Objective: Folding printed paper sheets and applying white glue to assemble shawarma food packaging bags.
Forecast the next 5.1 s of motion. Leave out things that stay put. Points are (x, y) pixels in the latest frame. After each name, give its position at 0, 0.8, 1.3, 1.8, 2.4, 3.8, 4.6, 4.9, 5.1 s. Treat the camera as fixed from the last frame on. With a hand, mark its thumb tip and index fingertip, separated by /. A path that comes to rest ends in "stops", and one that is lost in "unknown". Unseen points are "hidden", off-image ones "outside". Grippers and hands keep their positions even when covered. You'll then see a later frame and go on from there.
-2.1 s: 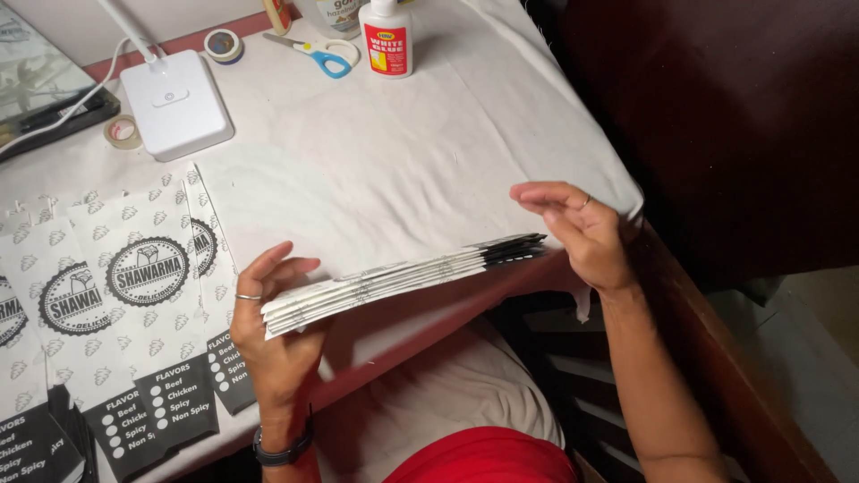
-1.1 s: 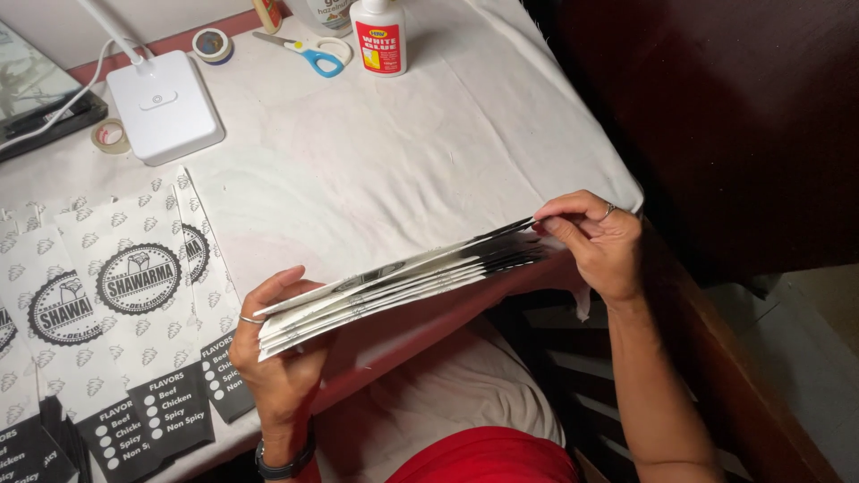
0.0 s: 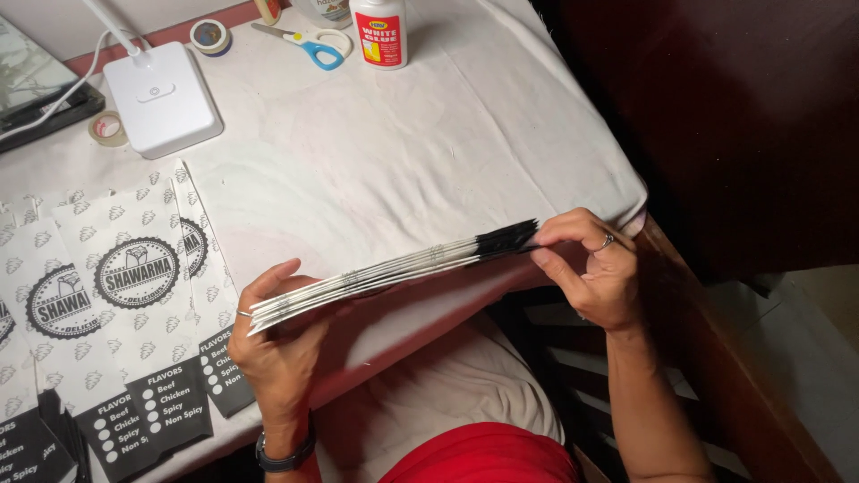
stack of folded shawarma bags: (396, 271) (393, 270) (395, 269) (394, 269) (394, 270) hidden outside outside outside
left hand: (345, 301)/(291, 264) (339, 303)/(286, 271) (334, 304)/(291, 271) (335, 302)/(293, 274) (332, 306)/(289, 271) outside outside outside outside
right hand: (535, 246)/(539, 243) (522, 267)/(545, 229) (548, 231)/(546, 217) (524, 254)/(532, 196) (513, 263)/(519, 207) outside (360, 412)/(341, 412) outside outside

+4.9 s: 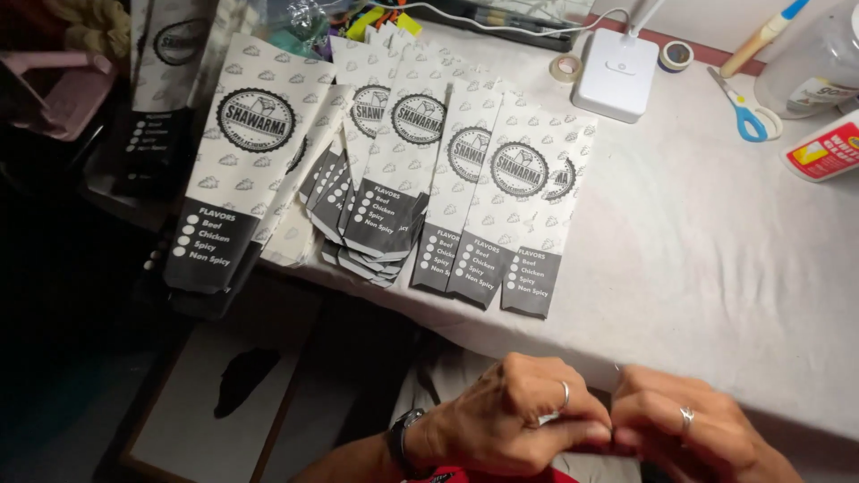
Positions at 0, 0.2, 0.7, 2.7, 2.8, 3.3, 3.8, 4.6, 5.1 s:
stack of folded shawarma bags: (582, 446) (597, 464) (592, 412) (329, 93) (136, 82) (171, 37) (180, 69) hidden hidden
printed shawarma paper bag: (554, 215) (554, 215) (554, 215) (554, 215) (554, 215) (554, 215) (550, 206) outside outside
printed shawarma paper bag: (510, 201) (510, 201) (510, 201) (510, 201) (510, 201) (510, 201) (506, 195) (753, 254) (817, 287)
left hand: (606, 432)/(606, 428) (608, 449)/(609, 443) (597, 384)/(584, 397) (310, 189)/(293, 205) (168, 101)/(131, 83) (161, 77)/(125, 22) (481, 276)/(494, 230) (790, 378)/(774, 306) (836, 406)/outside
right hand: (623, 433)/(620, 437) (635, 440)/(632, 460) (609, 407)/(599, 388) (716, 314)/(727, 289) (652, 298)/(652, 272) (563, 309)/(561, 279) (520, 311)/(524, 270) (854, 396)/outside outside

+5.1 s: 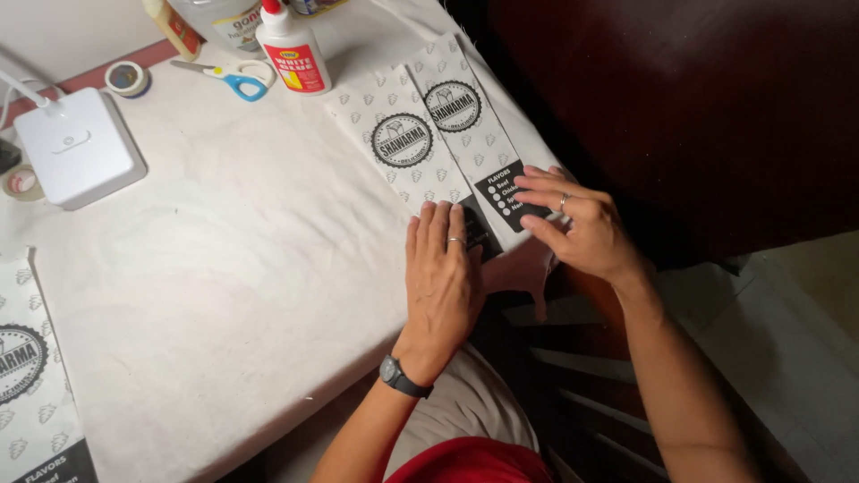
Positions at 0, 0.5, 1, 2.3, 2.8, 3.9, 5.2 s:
printed shawarma paper bag: (417, 169) (430, 154) (432, 155) (438, 159) stops
printed shawarma paper bag: (20, 389) (20, 389) (20, 389) (232, 279) (276, 252) (392, 183) (395, 184)
printed shawarma paper bag: outside outside outside outside outside outside (191, 285)
left hand: (484, 253)/(457, 206) (499, 235)/(473, 189) (476, 245)/(456, 208) (283, 380)/(268, 367) (329, 358)/(309, 318) (444, 283)/(434, 234) (261, 423)/(232, 350)
right hand: (521, 216)/(512, 196) (532, 210)/(523, 192) (529, 214)/(527, 190) (304, 372)/(296, 366) (451, 249)/(433, 238) (489, 243)/(484, 225) (342, 327)/(334, 327)

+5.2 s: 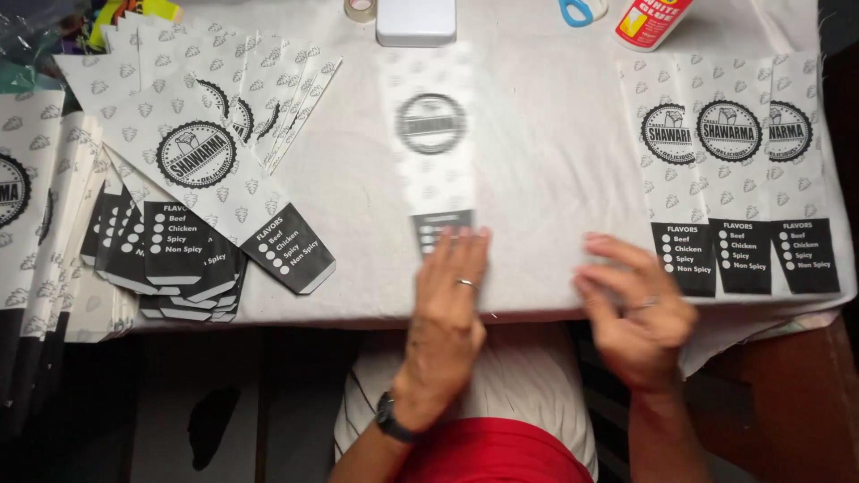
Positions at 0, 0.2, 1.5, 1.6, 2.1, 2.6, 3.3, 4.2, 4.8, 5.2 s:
printed shawarma paper bag: (435, 161) (459, 162) (474, 179) (475, 178) (545, 170) (608, 170) (619, 174) stops
printed shawarma paper bag: (221, 184) (221, 184) (221, 184) (221, 184) (221, 184) (221, 184) (417, 170) (469, 175) (472, 175) (500, 177)
left hand: (444, 310)/(478, 237) (471, 285)/(482, 256) (475, 294)/(483, 288) (465, 295)/(483, 284) (536, 296)/(576, 260) (616, 300)/(649, 258) (428, 311)/(462, 248) (474, 302)/(476, 293) (457, 289)/(475, 279) (482, 298)/(510, 265)
right hand: (584, 275)/(584, 270) (507, 305)/(500, 283) (500, 294)/(509, 294) (514, 292)/(507, 294) (697, 285)/(696, 268) (682, 283)/(695, 264) (610, 283)/(610, 267) (499, 300)/(501, 296) (505, 286)/(499, 284) (619, 282)/(611, 265)

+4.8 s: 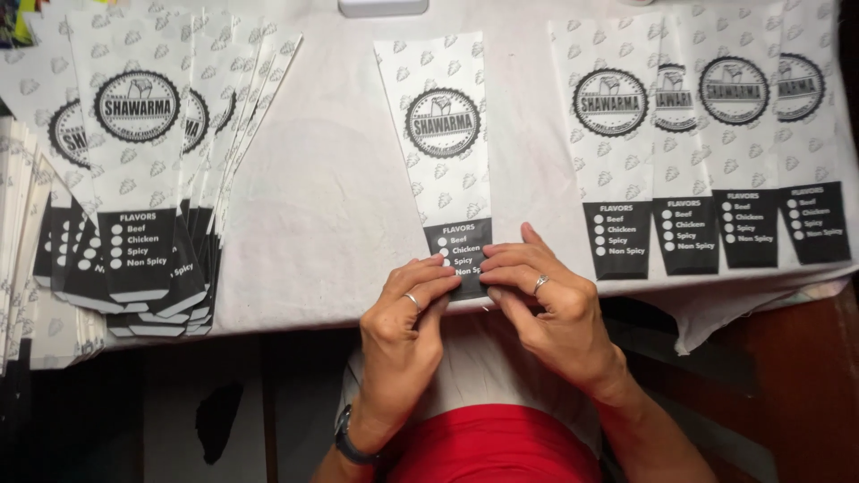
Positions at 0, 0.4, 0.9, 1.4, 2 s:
printed shawarma paper bag: (448, 162) (481, 161) (544, 152) (529, 160) (529, 160)
printed shawarma paper bag: (137, 152) (137, 152) (137, 152) (128, 162) (417, 159)
left hand: (441, 288)/(459, 276) (469, 294)/(496, 259) (531, 291)/(559, 252) (185, 293)/(159, 213) (436, 276)/(470, 229)
right hand: (491, 282)/(484, 281) (613, 271)/(605, 253) (615, 271)/(616, 254) (551, 284)/(546, 263) (540, 280)/(531, 259)

